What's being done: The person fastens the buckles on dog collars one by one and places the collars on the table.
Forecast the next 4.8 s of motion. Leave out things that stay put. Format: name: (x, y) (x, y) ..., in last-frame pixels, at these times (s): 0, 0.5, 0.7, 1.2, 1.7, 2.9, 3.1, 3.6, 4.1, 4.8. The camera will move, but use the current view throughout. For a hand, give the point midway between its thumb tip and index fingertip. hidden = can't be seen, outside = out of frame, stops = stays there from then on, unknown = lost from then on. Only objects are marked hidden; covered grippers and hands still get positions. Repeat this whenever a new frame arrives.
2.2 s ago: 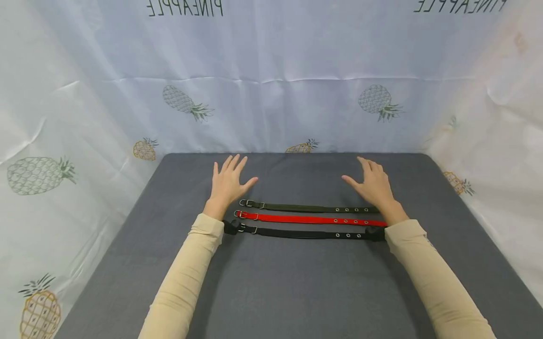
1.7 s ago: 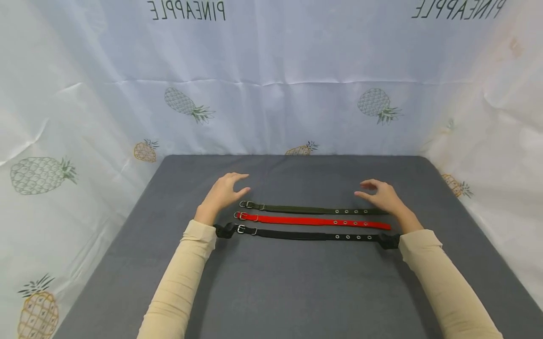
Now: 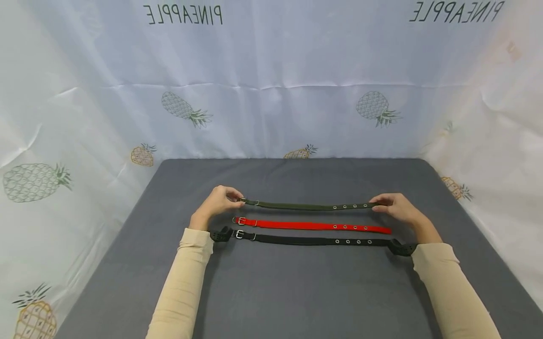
olive green dog collar: (309, 207) (307, 201) (306, 198) (303, 192) (302, 198) (302, 222) (303, 221) (304, 219) (302, 224) (302, 226)
left hand: (242, 204) (237, 194) (235, 192) (235, 187) (244, 182) (277, 198) (280, 198) (284, 196) (285, 198) (286, 201)
right hand: (373, 209) (374, 203) (375, 200) (373, 191) (361, 184) (317, 193) (315, 194) (307, 198) (300, 201) (297, 201)

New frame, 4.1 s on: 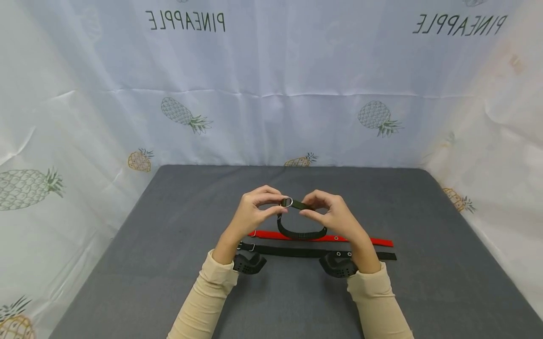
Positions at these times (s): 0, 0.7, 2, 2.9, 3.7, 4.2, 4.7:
right hand: (301, 212) (298, 213) (295, 202) (293, 206) (291, 208) (294, 204) (289, 204)

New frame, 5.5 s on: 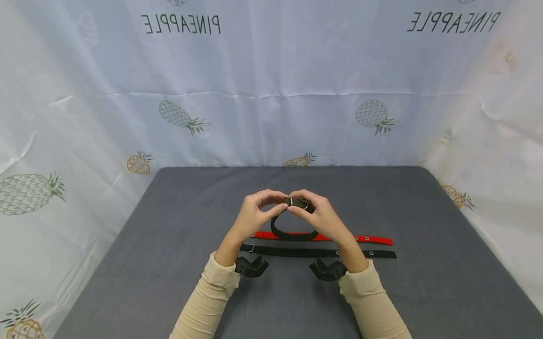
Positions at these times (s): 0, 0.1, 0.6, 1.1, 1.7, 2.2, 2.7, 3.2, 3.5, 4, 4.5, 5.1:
left hand: (287, 205) (287, 205) (284, 203) (282, 202) (277, 198) (265, 190) (266, 190) (273, 193) (281, 197) (287, 203) stops

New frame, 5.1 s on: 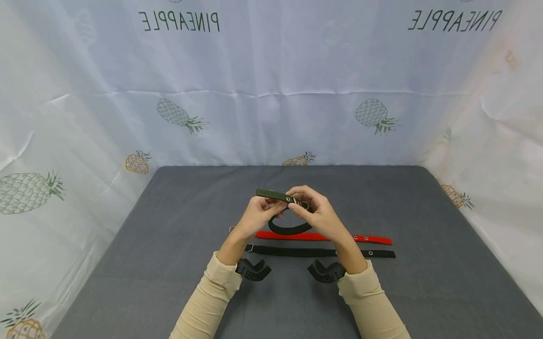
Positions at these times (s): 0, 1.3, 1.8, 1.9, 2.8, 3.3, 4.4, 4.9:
olive green dog collar: (289, 231) (285, 229) (284, 234) (284, 233) (285, 232) (283, 229) (280, 225) (280, 224)
right hand: (287, 202) (292, 197) (293, 199) (294, 199) (298, 198) (297, 201) (295, 211) (295, 212)

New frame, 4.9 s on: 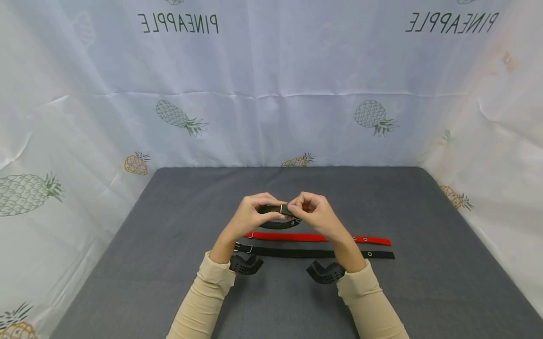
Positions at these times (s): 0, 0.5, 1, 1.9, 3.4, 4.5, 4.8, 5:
olive green dog collar: (278, 225) (281, 225) (280, 231) (278, 225) (280, 203) (269, 187) stops
left hand: (285, 214) (290, 218) (285, 211) (279, 200) (253, 187) stops
right hand: (294, 213) (291, 212) (290, 212) (297, 201) (287, 193) (270, 196) (267, 201) (266, 204)

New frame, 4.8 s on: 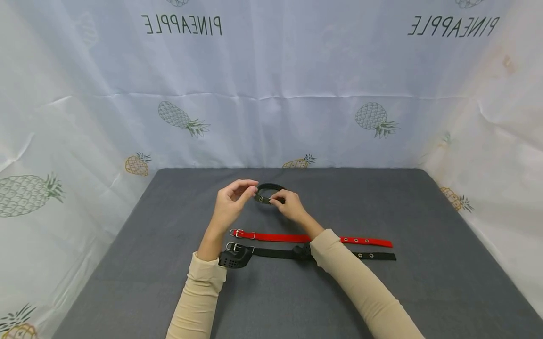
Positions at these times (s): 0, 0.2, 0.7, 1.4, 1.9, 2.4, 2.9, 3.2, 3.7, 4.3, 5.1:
left hand: (255, 188) (255, 189) (255, 189) (255, 188) (257, 191) (251, 204) (245, 218) (244, 227) (245, 233) (244, 238) (239, 229)
right hand: (269, 202) (268, 206) (266, 213) (266, 214) (284, 214) (318, 222) (351, 225) (364, 233) (371, 241) (374, 243) (371, 233)

